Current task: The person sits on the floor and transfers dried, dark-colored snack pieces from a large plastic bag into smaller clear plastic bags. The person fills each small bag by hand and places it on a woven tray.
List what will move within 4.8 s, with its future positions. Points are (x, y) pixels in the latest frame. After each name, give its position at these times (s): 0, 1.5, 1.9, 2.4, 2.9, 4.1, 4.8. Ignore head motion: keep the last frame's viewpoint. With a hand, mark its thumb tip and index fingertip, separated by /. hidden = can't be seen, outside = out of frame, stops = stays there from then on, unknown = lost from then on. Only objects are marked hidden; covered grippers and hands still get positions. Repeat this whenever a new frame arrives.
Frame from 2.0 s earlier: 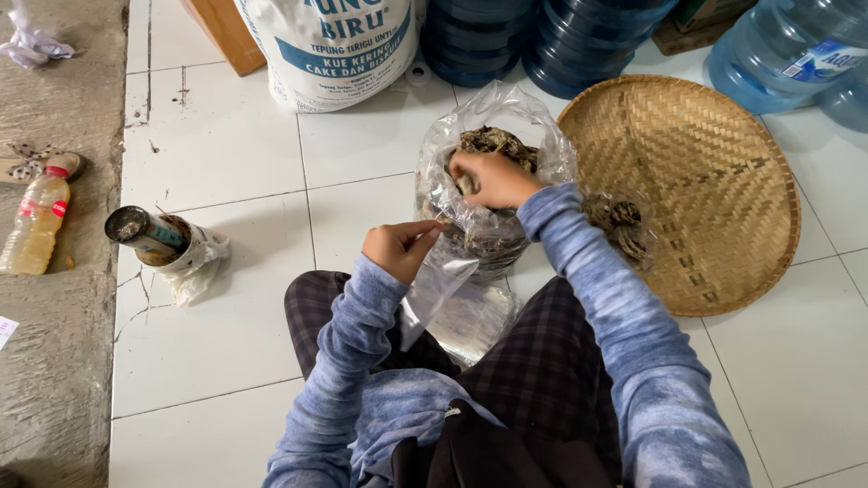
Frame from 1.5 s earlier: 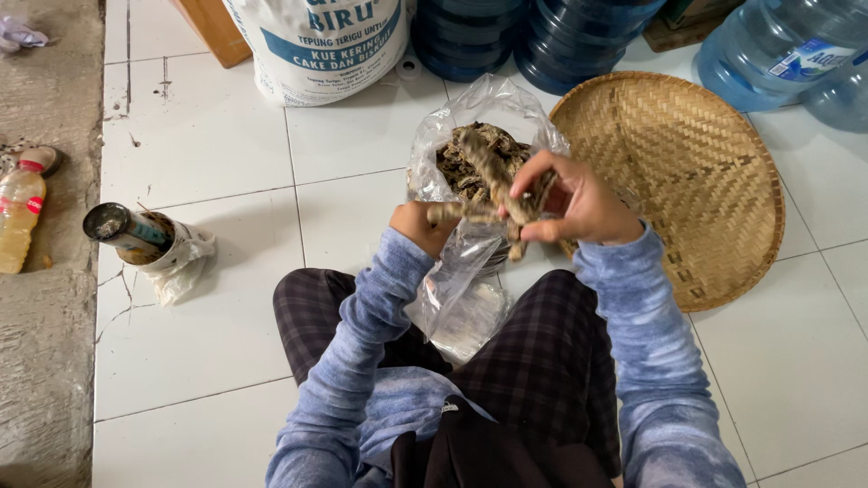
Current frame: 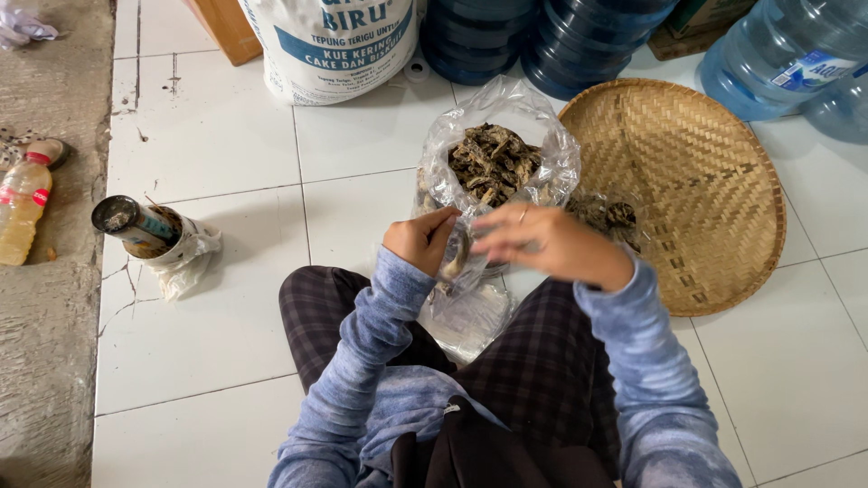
small clear plastic bag with white label: (454, 264) (453, 255) (444, 232) (462, 223) (461, 241) (454, 276) (415, 227)
handful of dried brown snack pieces: (456, 255) (453, 254) (444, 238) (453, 239) (458, 245) (447, 278) (407, 243)
left hand: (446, 221)/(454, 210) (448, 223)/(452, 206) (396, 219)/(390, 198) (389, 222)/(400, 210) (379, 244)/(401, 234) (435, 287)/(446, 265) (380, 251)/(398, 239)
right hand: (494, 260)/(478, 251) (473, 255)/(457, 221) (488, 226)/(475, 234) (534, 223)/(526, 218) (518, 236)/(502, 213) (492, 270)/(488, 259) (515, 154)/(514, 152)

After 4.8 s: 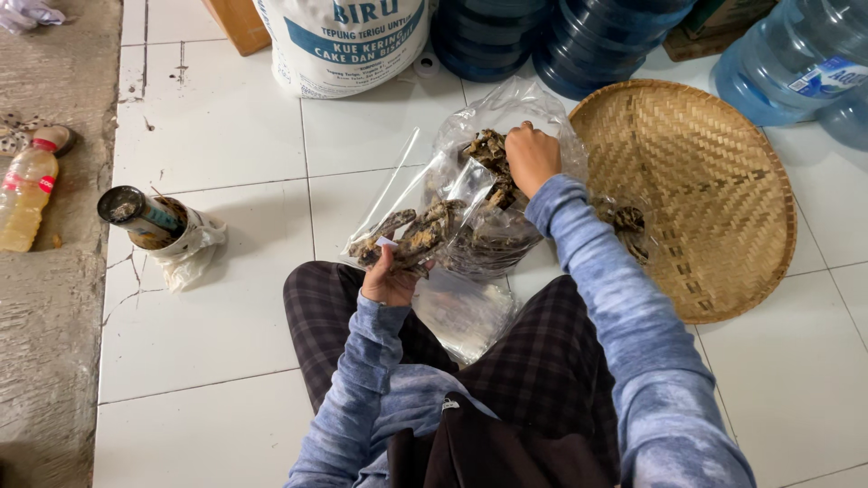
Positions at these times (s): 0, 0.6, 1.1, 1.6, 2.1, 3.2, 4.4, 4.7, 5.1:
small clear plastic bag with white label: (418, 221) (408, 228) (425, 238) (439, 258) (435, 254) (438, 276) (446, 256) (460, 269) (458, 280)
handful of dried brown snack pieces: (410, 237) (402, 245) (418, 246) (429, 265) hidden hidden hidden hidden hidden
small dried brown snack piece: (513, 140) (492, 128) (485, 202) (479, 236) hidden hidden hidden hidden hidden
left hand: (382, 246)/(400, 233) (371, 248)/(382, 218) (392, 252)/(406, 230) (387, 270)/(404, 233) (385, 247)/(390, 249) (370, 254)/(402, 243) (412, 279)/(439, 268) (426, 305)/(439, 274) (426, 291)/(439, 274)
right hand: (519, 147)/(518, 145) (493, 142)/(502, 133) (510, 208)/(503, 199) (498, 231)/(484, 214) (501, 266)/(488, 256) (482, 271)/(472, 250) (495, 269)/(478, 239) (519, 284)/(501, 241) (496, 302)/(492, 278)

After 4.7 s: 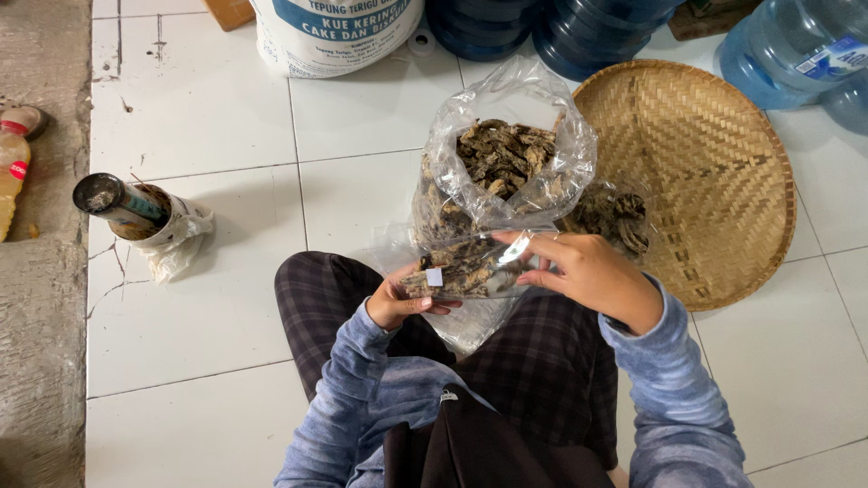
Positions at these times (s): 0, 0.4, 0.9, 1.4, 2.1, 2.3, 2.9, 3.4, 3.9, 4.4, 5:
small clear plastic bag with white label: (461, 267) (458, 278) (456, 276) (423, 253) (430, 255) (443, 267) (435, 271) (427, 262) (403, 250) (412, 249) (431, 276)
thin dark dried snack piece: hidden hidden hidden hidden (513, 212) (448, 242) hidden hidden hidden hidden hidden
long dried brown snack strip: hidden hidden hidden hidden hidden hidden hidden hidden (504, 144) (541, 185) (474, 239)
left hand: (425, 303)/(439, 270) (425, 288)/(439, 270) (401, 286)/(411, 255) (390, 283)/(388, 243) (394, 282)/(395, 239) (408, 293)/(409, 248) (410, 295)/(413, 264) (391, 287)/(396, 259) (379, 279)/(373, 244) (391, 280)/(383, 239) (399, 294)/(405, 260)
right hand: (522, 284)/(505, 240) (498, 303)/(494, 278) (536, 266)/(519, 262) (538, 132)/(539, 134) (545, 214)/(537, 207) (496, 233)/(495, 219) (478, 272)/(454, 246) (528, 206)/(509, 205) (512, 141)/(510, 132) (555, 192)/(563, 184) (512, 254)/(523, 249)

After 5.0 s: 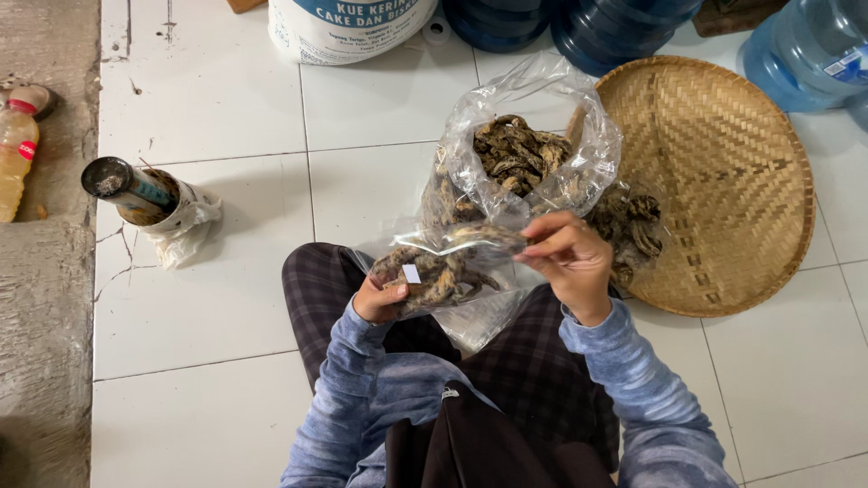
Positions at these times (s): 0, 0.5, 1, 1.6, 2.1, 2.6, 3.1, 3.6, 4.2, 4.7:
small clear plastic bag with white label: (437, 271) (443, 280) (446, 273) (442, 282) (441, 283) (426, 252) (407, 237) (441, 241) (454, 255) (447, 269)
long dried brown snack strip: (484, 239) (466, 258) (449, 258) (441, 261) (420, 268) hidden hidden hidden hidden hidden
dried brown snack strip: hidden hidden hidden hidden hidden hidden (507, 118) (485, 219) (464, 239) (453, 245)
left hand: (404, 289)/(411, 255) (406, 287)/(422, 266) (405, 295)/(418, 280) (412, 283)/(423, 273) (424, 297)/(437, 260) (393, 271)/(406, 242) (394, 265)/(387, 219) (418, 268)/(418, 221) (435, 276)/(437, 234) (433, 269)/(440, 252)
right hand: (522, 255)/(534, 250) (513, 271)/(519, 271) (511, 253)/(511, 236) (499, 265)/(491, 251) (488, 276)/(480, 263) (542, 189)/(529, 179) (508, 133)/(521, 136) (507, 204)/(486, 189) (510, 237)/(501, 215) (513, 265)/(499, 240)

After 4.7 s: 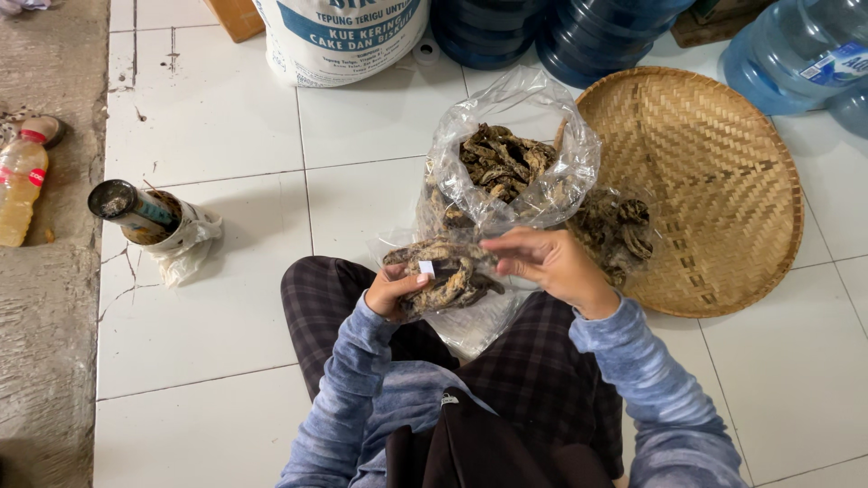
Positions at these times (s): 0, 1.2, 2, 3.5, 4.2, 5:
small clear plastic bag with white label: (441, 275) (400, 229) (418, 248) (423, 272) (423, 273) (424, 280)
short dried brown snack piece: hidden hidden (484, 209) (485, 252) (488, 250) (467, 277)
left hand: (428, 277)/(434, 260) (381, 265)/(391, 239) (393, 274)/(403, 237) (390, 289)/(397, 262) (398, 295)/(410, 250) (395, 288)/(417, 260)
right hand: (502, 267)/(488, 244) (523, 135)/(522, 139) (495, 214)/(499, 203) (501, 245)/(499, 236) (498, 256)/(494, 240) (489, 294)/(466, 261)

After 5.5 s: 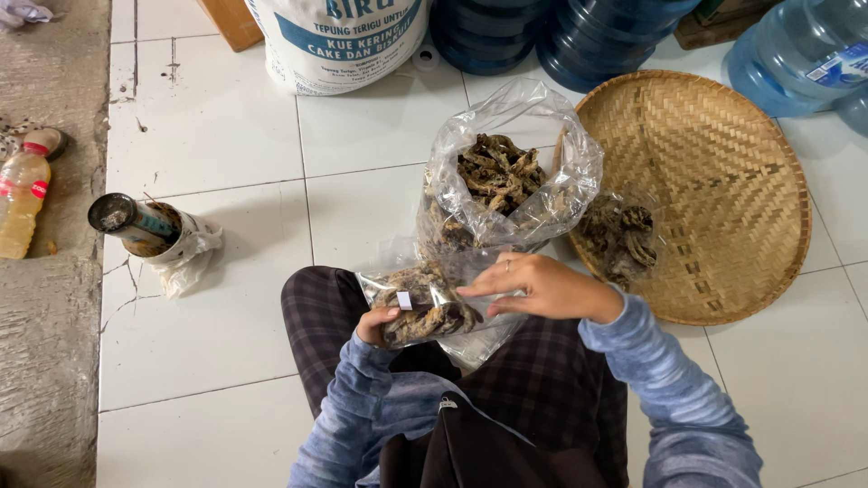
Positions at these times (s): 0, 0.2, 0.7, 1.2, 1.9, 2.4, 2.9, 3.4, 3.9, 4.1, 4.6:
small clear plastic bag with white label: (423, 301) (428, 280) (405, 267) (418, 266) (416, 269) (431, 286) (457, 287) (662, 278) (710, 298) (646, 273) (637, 271)
curved dried brown snack piece: hidden hidden (514, 154) (516, 147) (459, 239) hidden hidden hidden hidden hidden hidden
left hand: (394, 308)/(418, 294) (385, 298)/(406, 275) (376, 295)/(386, 265) (389, 297)/(387, 247) (388, 297)/(403, 252) (398, 292)/(416, 254) (416, 311)/(445, 272) (444, 314)/(445, 280) (427, 284)/(400, 248) (423, 277)/(409, 258) (449, 277)/(447, 269)
right hand: (486, 314)/(463, 296) (535, 184)/(523, 177) (536, 140)/(537, 136) (530, 139)/(533, 139) (474, 253)/(487, 246) (484, 275)/(477, 268) (509, 272)/(516, 266) (732, 266)/(748, 273) (724, 286)/(733, 296) (667, 268)/(670, 279) (624, 277)/(625, 273)

